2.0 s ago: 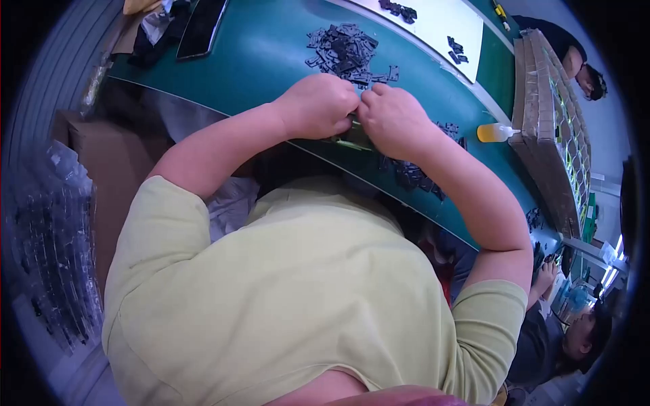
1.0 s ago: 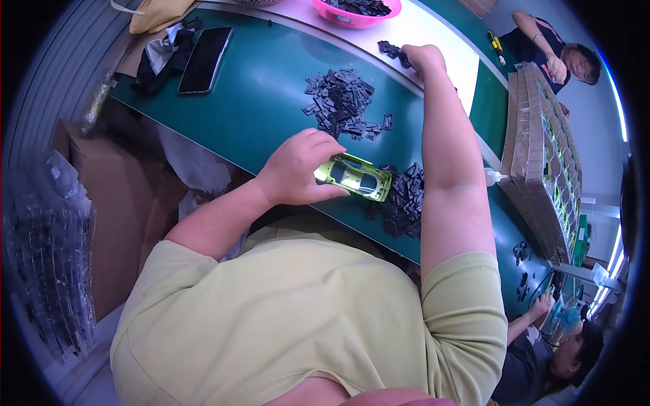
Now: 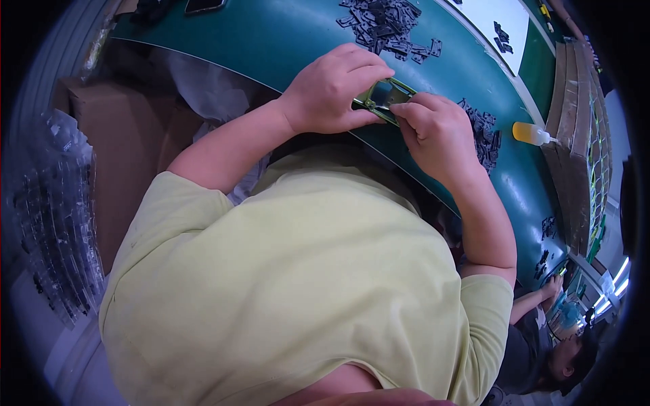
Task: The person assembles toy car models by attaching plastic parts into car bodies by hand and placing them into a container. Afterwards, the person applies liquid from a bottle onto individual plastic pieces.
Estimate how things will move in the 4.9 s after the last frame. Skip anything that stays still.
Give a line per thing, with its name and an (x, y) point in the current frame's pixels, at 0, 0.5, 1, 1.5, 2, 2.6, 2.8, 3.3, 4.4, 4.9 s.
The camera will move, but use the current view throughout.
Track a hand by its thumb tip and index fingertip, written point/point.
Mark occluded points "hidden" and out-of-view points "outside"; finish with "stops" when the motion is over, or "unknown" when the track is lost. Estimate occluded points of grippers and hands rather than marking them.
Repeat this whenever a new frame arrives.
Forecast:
green toy car body: (386, 99) (383, 100) (384, 100) (383, 102) (393, 94) (399, 91) (406, 90) (442, 87) (448, 127) (445, 134)
left hand: (376, 112)/(390, 73) (373, 111)/(393, 76) (375, 111)/(394, 76) (379, 110)/(390, 86) (378, 106)/(378, 102) (382, 106)/(387, 100) (397, 106)/(390, 86) (443, 54)/(439, 50) (470, 79)/(469, 83) (464, 82)/(462, 85)
right hand: (404, 120)/(400, 111) (400, 120)/(395, 111) (402, 117)/(395, 108) (403, 112)/(398, 99) (396, 118)/(400, 111) (408, 112)/(406, 102) (416, 106)/(419, 93) (477, 63)/(468, 43) (476, 109)/(476, 100) (463, 112)/(468, 106)

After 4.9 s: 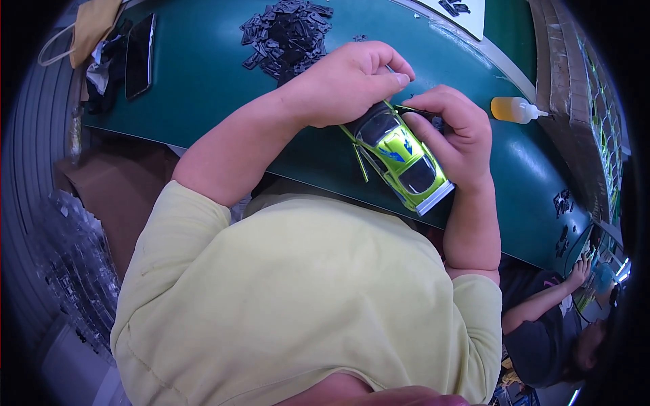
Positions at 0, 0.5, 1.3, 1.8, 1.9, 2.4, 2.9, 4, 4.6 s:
green toy car body: (394, 149) (395, 140) (398, 140) (394, 140) (401, 125) (417, 57) (421, 76) (419, 64) (424, 74)
left hand: (405, 78)/(409, 78) (410, 83)/(400, 92) (409, 81)/(395, 92) (407, 76)/(396, 90) (406, 63)/(392, 82) (390, 17)/(371, 44) (405, 33)/(374, 51) (395, 23)/(376, 47) (398, 37)/(374, 51)
right hand: (409, 116)/(413, 109) (415, 109)/(419, 100) (415, 108)/(420, 103) (410, 109)/(414, 100) (421, 101)/(423, 89) (407, 105)/(416, 86) (393, 110)/(400, 104) (405, 105)/(414, 100) (412, 99)/(394, 104)

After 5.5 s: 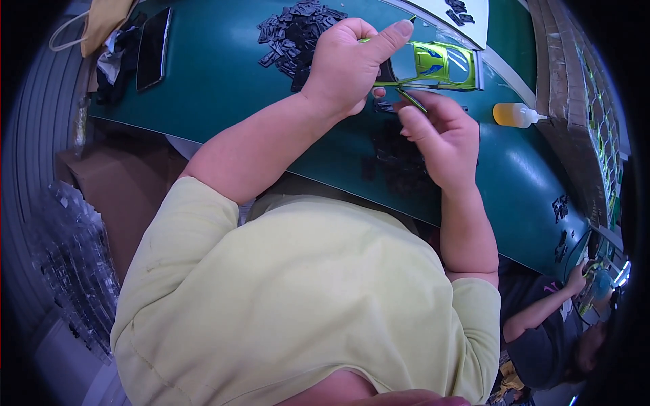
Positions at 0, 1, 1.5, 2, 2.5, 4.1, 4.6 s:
green toy car body: (421, 65) (415, 134) (414, 139) (422, 92) (421, 93) (422, 94) (425, 105)
left hand: (405, 25)/(387, 47) (424, 75)/(406, 97) (424, 83)/(404, 101) (408, 43)/(400, 62) (408, 44)/(402, 60) (413, 42)/(400, 65) (416, 54)/(397, 74)
right hand: (404, 111)/(403, 98) (436, 108)/(436, 95) (430, 106)/(430, 100) (417, 137)/(449, 73) (418, 118)/(441, 75) (405, 132)/(470, 63) (416, 120)/(468, 64)

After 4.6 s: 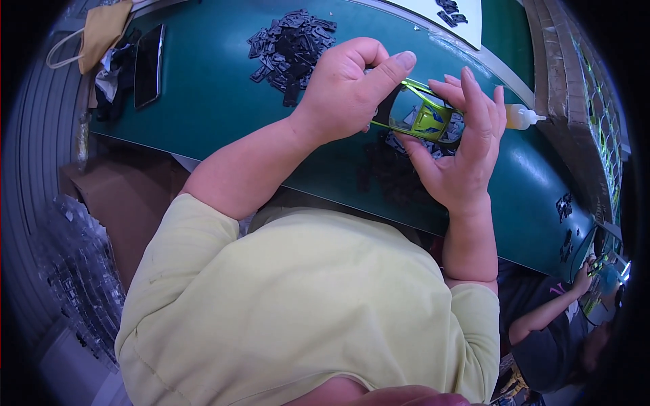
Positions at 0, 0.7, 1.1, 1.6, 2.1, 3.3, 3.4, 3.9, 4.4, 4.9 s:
green toy car body: (418, 114) (441, 119) (619, 159) (599, 136) hidden hidden hidden hidden hidden hidden
green toy car body: hidden hidden hidden hidden (591, 133) (301, 140) (303, 138) (313, 134) stops
small black plastic door panel: hidden hidden hidden hidden hidden (445, 21) (441, 20) (329, 121) (307, 119) (309, 118)
left hand: (408, 61)/(389, 83) (376, 55)/(382, 51) (374, 44)/(380, 29) (369, 40)/(372, 30) (379, 49)/(375, 39) (299, 159)/(289, 119) (299, 152)/(290, 116) (289, 121)/(293, 107) (293, 124)/(296, 107) (296, 123)/(298, 106)
right hand: (411, 129)/(460, 69) (491, 152)/(499, 116) unknown

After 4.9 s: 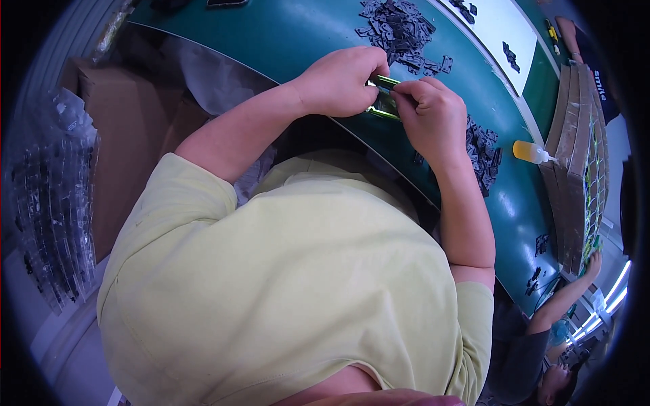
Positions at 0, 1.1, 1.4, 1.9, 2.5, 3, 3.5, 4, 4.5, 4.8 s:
green toy car body: (384, 98) (384, 99) (385, 101) (388, 102) (395, 108) (396, 103) (396, 104) (391, 103) (399, 102) (401, 105)
small black plastic door panel: (387, 87) (395, 88) (402, 91) hidden hidden hidden hidden hidden hidden hidden
small black plastic door panel: hidden hidden hidden hidden hidden (473, 12) (399, 110) (395, 112) (407, 121) hidden
left hand: (370, 87)/(377, 74) (378, 85)/(379, 77) (378, 83)/(378, 76) (383, 84)/(381, 76) (387, 124)/(399, 80) (381, 109)/(398, 73) (381, 110)/(404, 81) (381, 112)/(402, 81) (383, 114)/(381, 107) (385, 117)/(385, 113)
right hand: (400, 96)/(399, 93) (396, 91)/(405, 84) (400, 90)/(408, 89) (406, 95)/(412, 91) (470, 28)/(470, 33) (468, 13)/(469, 19) (410, 118)/(409, 110) (413, 121)/(402, 111) (412, 125)/(406, 116) (401, 128)/(407, 123)

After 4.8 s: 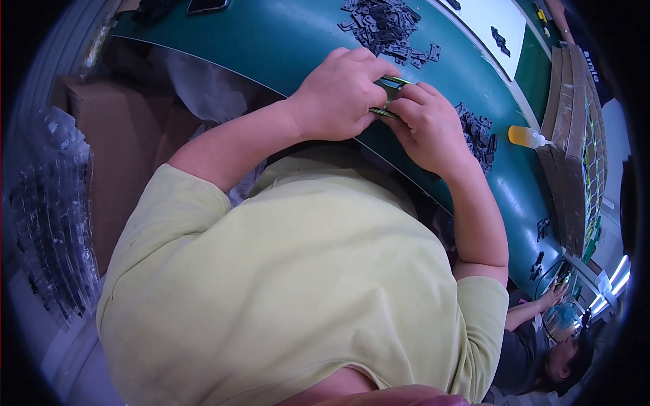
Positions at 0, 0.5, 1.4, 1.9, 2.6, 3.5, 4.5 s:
green toy car body: (390, 96) (394, 92) (501, 102) (470, 134) (469, 145) (489, 100) (489, 94)
left hand: (374, 109)/(374, 106) (377, 105)/(383, 100) (522, 68)/(500, 69) (486, 85)/(477, 92) (482, 96)/(479, 114) (486, 55)/(477, 80) (489, 62)/(464, 65)
right hand: (392, 120)/(397, 114) (403, 116)/(404, 108) (513, 110)/(512, 108) (488, 129)/(491, 121) (495, 129)/(497, 123) (535, 129)/(527, 133) (476, 113)/(487, 112)

